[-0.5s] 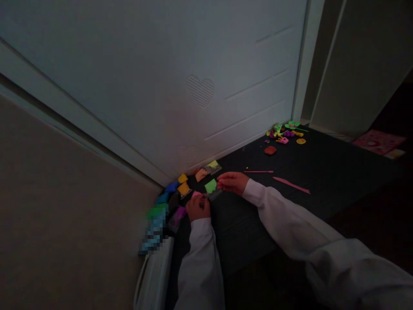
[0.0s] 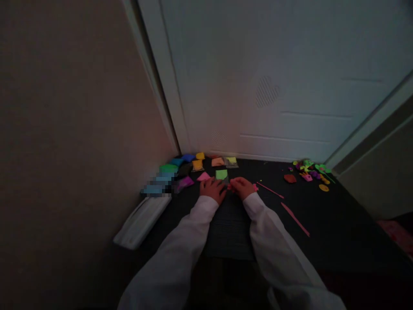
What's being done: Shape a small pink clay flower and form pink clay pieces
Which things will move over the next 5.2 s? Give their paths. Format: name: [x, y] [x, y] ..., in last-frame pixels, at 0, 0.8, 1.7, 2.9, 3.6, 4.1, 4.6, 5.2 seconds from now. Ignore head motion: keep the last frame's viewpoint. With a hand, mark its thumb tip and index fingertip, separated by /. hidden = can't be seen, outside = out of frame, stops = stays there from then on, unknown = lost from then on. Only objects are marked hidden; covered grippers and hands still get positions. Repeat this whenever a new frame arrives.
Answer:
small pink clay piece: [230, 185] [231, 190] [231, 182] [231, 182] [228, 180] [228, 180] [232, 193] [229, 203]
left hand: [226, 191]/[227, 184] [228, 189]/[229, 187] [229, 182]/[230, 182] [227, 181]/[230, 181] [225, 182]/[228, 182] [227, 182]/[228, 181] [230, 193]/[230, 193] [231, 208]/[226, 200]
right hand: [231, 181]/[232, 183] [232, 186]/[231, 187] [233, 182]/[232, 181] [234, 181]/[231, 179] [232, 184]/[229, 179] [231, 184]/[228, 180] [234, 196]/[233, 192] [234, 214]/[229, 204]

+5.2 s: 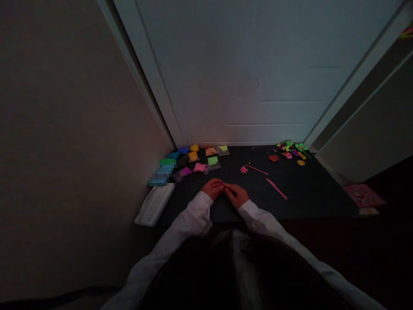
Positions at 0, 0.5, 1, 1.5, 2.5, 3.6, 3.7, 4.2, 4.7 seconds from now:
small pink clay piece: [223, 183] [226, 182] [222, 189] [222, 191] [224, 195] [227, 188] [228, 188] [228, 186] [228, 184]
left hand: [224, 187]/[220, 182] [221, 183]/[219, 182] [222, 184]/[221, 191] [211, 177]/[215, 183] stops
right hand: [227, 191]/[222, 184] [229, 189]/[225, 181] [223, 192]/[221, 185] [228, 194]/[226, 192] [227, 207]/[224, 193] [229, 190]/[231, 186] [229, 189]/[230, 188] [229, 190]/[230, 186] [231, 192]/[229, 185]

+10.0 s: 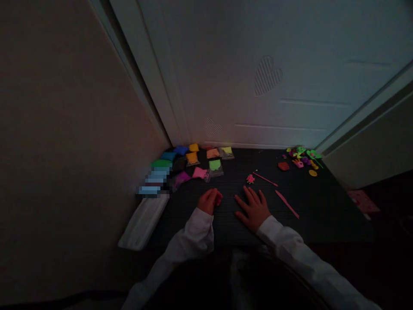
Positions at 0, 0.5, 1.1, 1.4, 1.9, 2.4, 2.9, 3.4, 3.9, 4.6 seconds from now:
left hand: [217, 189]/[220, 195] [216, 189]/[220, 195] [217, 189]/[220, 196] [217, 190]/[220, 196] [217, 189]/[220, 195] [216, 190]/[220, 196] [216, 189]/[220, 196] [216, 189]/[221, 196] [216, 189]/[220, 196] [235, 195]/[238, 193]
right hand: [237, 214]/[236, 197] [239, 212]/[235, 195] [238, 214]/[235, 197] [237, 216]/[234, 197] [236, 218]/[232, 199] [236, 216]/[234, 197] [236, 214]/[234, 195] [235, 213]/[233, 195] [240, 206]/[239, 189] [281, 200]/[280, 198]

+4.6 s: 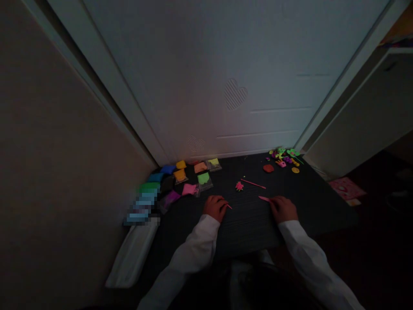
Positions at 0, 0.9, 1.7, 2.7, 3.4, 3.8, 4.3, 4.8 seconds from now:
pink plastic clay knife: [271, 201] [234, 205] [231, 208] [232, 209] [230, 208] [230, 208] [230, 208] [231, 204]
right hand: [271, 202]/[270, 200] [234, 208]/[232, 196] [237, 216]/[231, 207] [236, 217]/[231, 208] [233, 214]/[229, 206] [235, 216]/[231, 208] [236, 216]/[231, 208] [237, 214]/[231, 205]

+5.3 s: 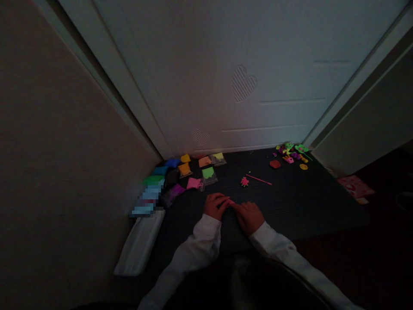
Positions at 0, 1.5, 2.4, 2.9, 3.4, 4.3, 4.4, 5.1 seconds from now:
left hand: [227, 201]/[228, 197] [224, 204]/[227, 200] [226, 206]/[229, 202] [224, 205]/[228, 199] [221, 202]/[223, 199] [227, 207]/[230, 204] [226, 206]/[229, 203] [223, 207]/[225, 206]

